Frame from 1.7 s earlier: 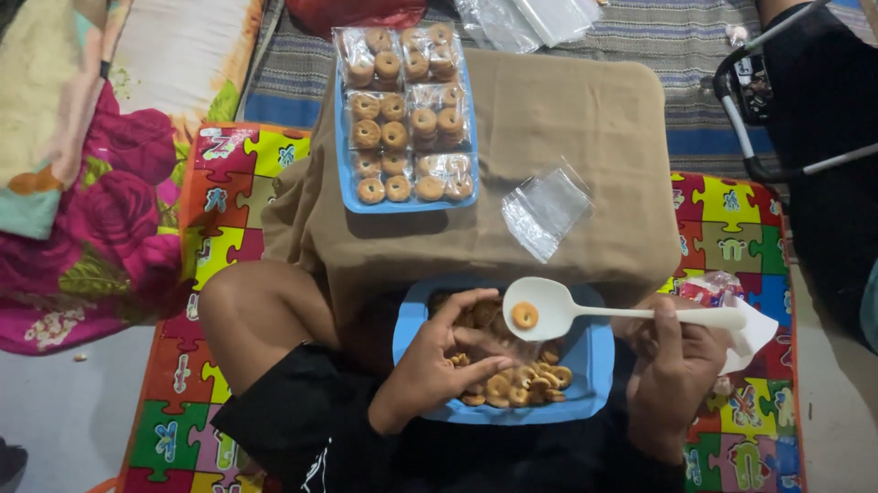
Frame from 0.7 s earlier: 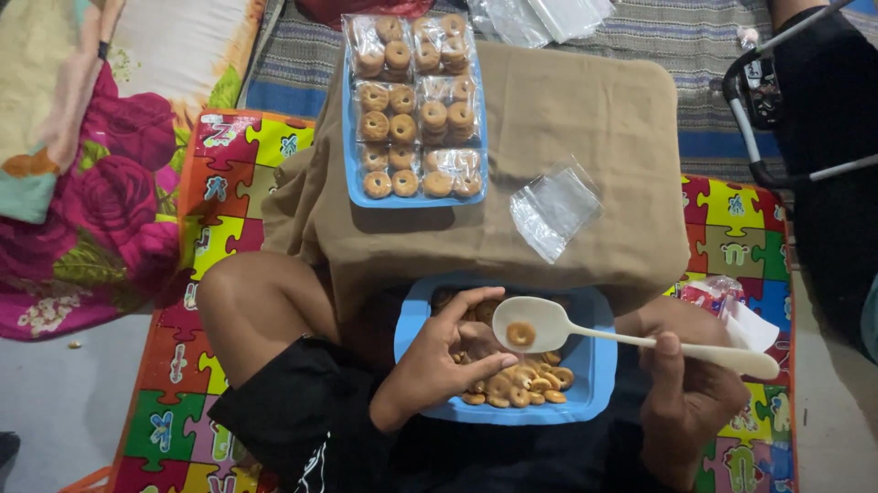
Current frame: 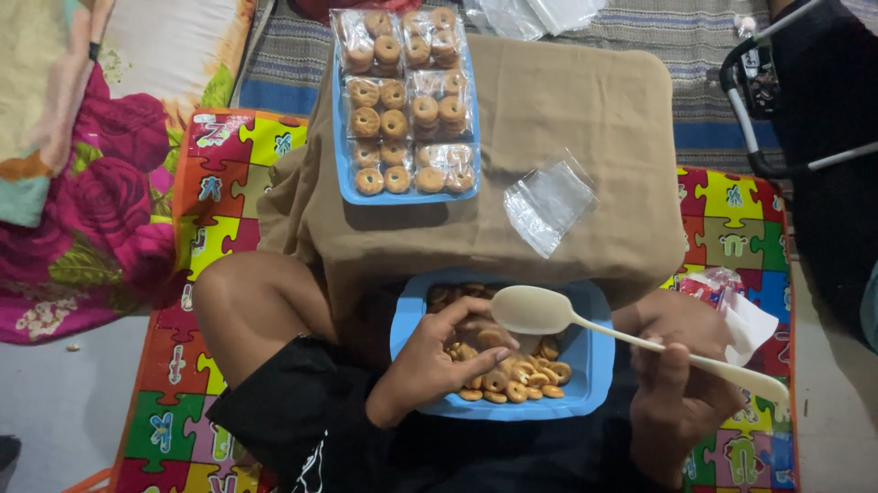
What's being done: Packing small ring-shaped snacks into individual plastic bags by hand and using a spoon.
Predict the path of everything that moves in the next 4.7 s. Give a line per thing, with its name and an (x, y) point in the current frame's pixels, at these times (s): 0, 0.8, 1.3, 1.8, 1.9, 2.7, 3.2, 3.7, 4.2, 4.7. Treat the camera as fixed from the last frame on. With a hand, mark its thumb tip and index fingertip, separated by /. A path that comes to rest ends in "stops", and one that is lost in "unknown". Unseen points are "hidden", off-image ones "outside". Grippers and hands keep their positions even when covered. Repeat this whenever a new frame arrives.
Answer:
white plastic spoon: (620, 336) (609, 333) (606, 333) (610, 331) (606, 329) (631, 325) (660, 334) (590, 343) (607, 334) (646, 312)
small clear plastic bag: (487, 342) (487, 345) (486, 327) (491, 331) (489, 328) (497, 344) (501, 340) (482, 317) (477, 314) (491, 342)
ring-shaped biscuit: hidden hidden hidden (539, 319) (537, 320) (532, 310) (501, 343) (489, 324) (486, 320) hidden
ring-shaped biscuit: hidden hidden hidden hidden hidden hidden hidden hidden (525, 341) (545, 302)
left hand: (502, 359)/(506, 317) (497, 350)/(506, 324) (482, 341)/(496, 299) (485, 341)/(499, 301) (485, 340)/(499, 301) (496, 361)/(510, 312) (494, 351)/(504, 319) (477, 333)/(477, 317) (476, 332)/(477, 308) (493, 366)/(503, 324)
right hand: (677, 339)/(652, 358) (633, 333)/(634, 330) (640, 323)/(630, 330) (656, 321)/(646, 340) (652, 320)/(638, 337) (689, 321)/(670, 348) (722, 337)/(704, 355) (618, 338)/(613, 341) (654, 324)/(641, 340) (706, 305)/(686, 315)

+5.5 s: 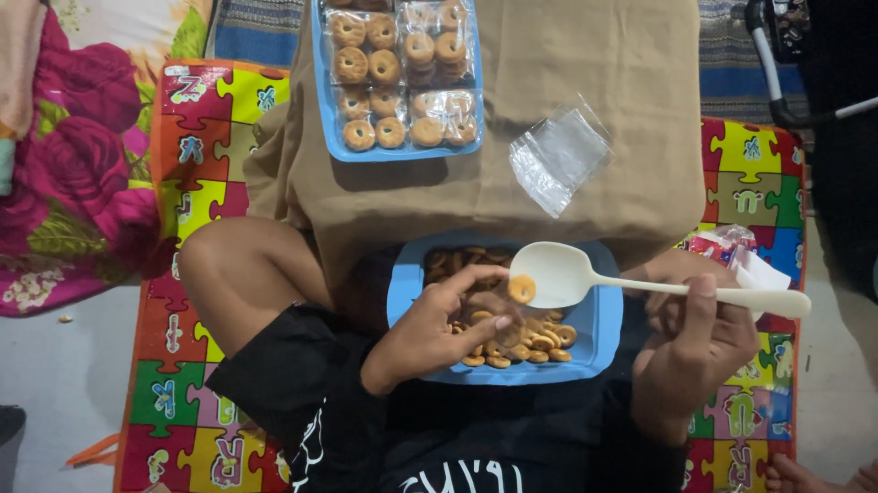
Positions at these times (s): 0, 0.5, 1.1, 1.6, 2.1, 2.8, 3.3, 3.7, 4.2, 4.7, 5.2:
white plastic spoon: (639, 285) (640, 288) (634, 299) (686, 303) (606, 299) (653, 290) (641, 284) (650, 300) (663, 299) (633, 306) (595, 299)
small clear plastic bag: (497, 314) (494, 313) (492, 310) (488, 296) (481, 297) (493, 302) (495, 311) (498, 311) (498, 309) (493, 314) (486, 306)
ring-shaped biscuit: (521, 288) (533, 288) (516, 286) (475, 291) (463, 289) (478, 293) hidden hidden hidden hidden hidden
ring-shaped biscuit: hidden hidden hidden hidden hidden (554, 280) (528, 280) (527, 300) (488, 299) (507, 313) (506, 308)
left hand: (501, 326)/(513, 278) (505, 334)/(511, 275) (499, 328)/(505, 269) (485, 319)/(495, 274) (483, 309)/(484, 297) (490, 319)/(496, 283) (497, 327)/(508, 277) (495, 328)/(508, 279) (501, 321)/(508, 301) (504, 322)/(507, 309) (499, 316)/(499, 308)
right hand: (707, 278)/(680, 303) (706, 275)/(675, 297) (686, 293)/(662, 314) (754, 315)/(731, 323) (641, 294)/(631, 311) (705, 281)/(689, 297) (700, 273)/(681, 293) (720, 303)/(696, 318) (741, 321)/(745, 298) (677, 298)/(666, 303) (634, 289)/(624, 347)

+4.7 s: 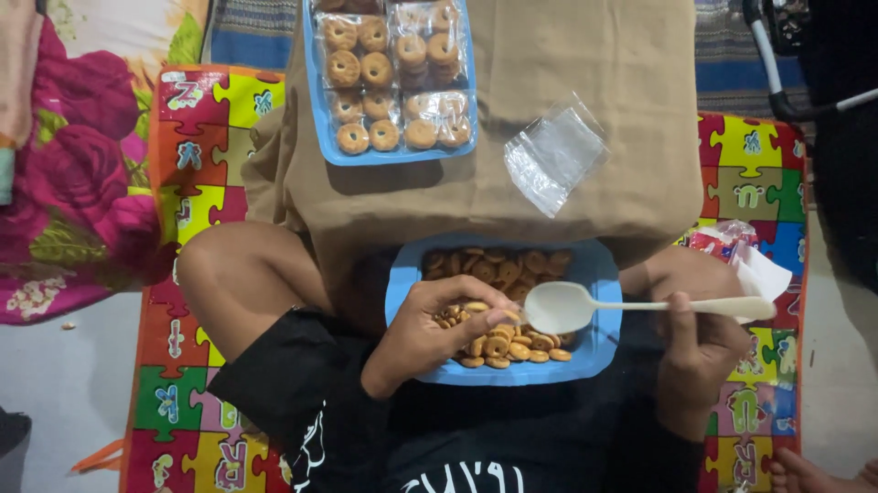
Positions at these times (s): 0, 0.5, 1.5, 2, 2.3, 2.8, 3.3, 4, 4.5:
white plastic spoon: (634, 305) (595, 298) (625, 303) stops
small clear plastic bag: (491, 315) (484, 307) (512, 310) (517, 316) (513, 317) (514, 307) (516, 307) (508, 314) (511, 314)
left hand: (502, 323)/(505, 310) (497, 317)/(498, 309) (509, 334)/(512, 307) (507, 330)/(512, 307) (493, 311)/(498, 306) (507, 310)/(513, 296) (502, 306)/(509, 292) (497, 308)/(494, 304) (497, 301)/(499, 294)
right hand: (678, 297)/(668, 302) (635, 288)/(626, 347) (541, 313)/(534, 299) (532, 326)/(535, 302) (534, 310)/(526, 296) (537, 296)/(523, 285) (528, 304)/(522, 296) (522, 316)/(516, 308) (524, 316)/(521, 312)

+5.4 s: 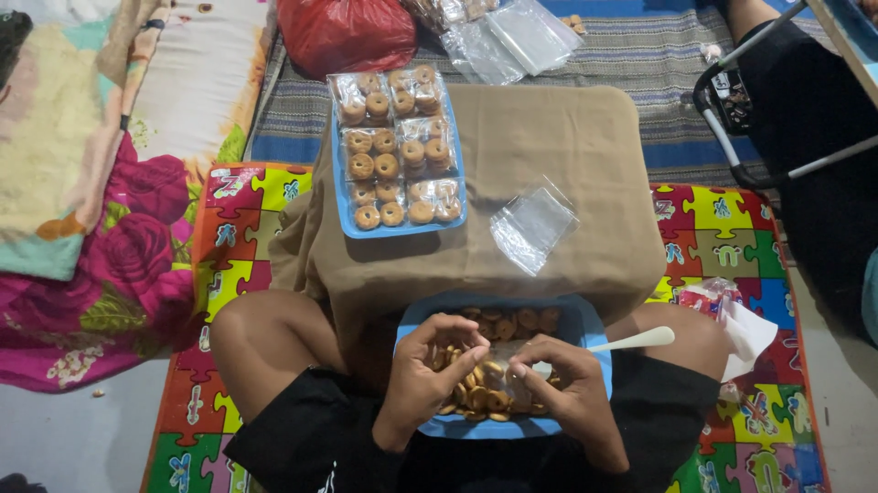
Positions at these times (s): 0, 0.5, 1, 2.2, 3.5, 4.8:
left hand: (484, 357)/(479, 331) (476, 352)/(472, 354) (494, 381)/(492, 357) (466, 354)/(458, 359) (478, 361)/(483, 350) (469, 364)/(475, 356)
right hand: (515, 372)/(512, 370) (534, 366)/(529, 363) (525, 365)/(517, 358) (517, 362)/(522, 368) (507, 359)/(498, 334) (518, 365)/(513, 342)

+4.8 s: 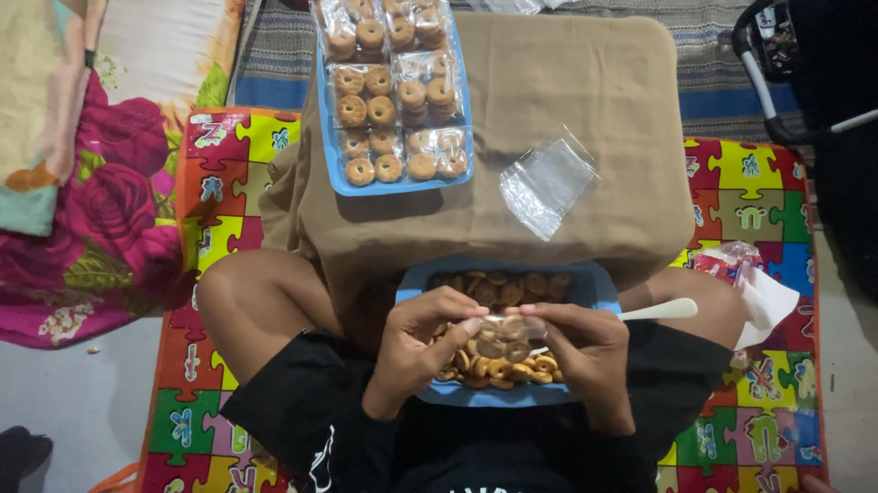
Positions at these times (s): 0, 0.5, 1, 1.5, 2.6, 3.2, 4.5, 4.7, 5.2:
small clear plastic bag: (505, 334) (513, 344) (521, 362) (522, 369) (504, 329) (499, 337) (502, 340) (505, 329) (502, 194)
left hand: (476, 330)/(482, 321) (476, 350)/(493, 327) (491, 376)/(492, 361) (481, 376)/(492, 363) (496, 348)/(488, 311) (498, 351)/(484, 352) (479, 331)/(470, 356) (466, 323)/(474, 341) (467, 321)/(510, 323)
right hand: (528, 330)/(524, 306) (549, 347)/(540, 321) (553, 366)/(547, 353) (562, 362)/(547, 359) (528, 344)/(537, 312) (503, 343)/(505, 355) (529, 343)/(522, 355) (543, 330)/(536, 341) (541, 193)/(531, 210)

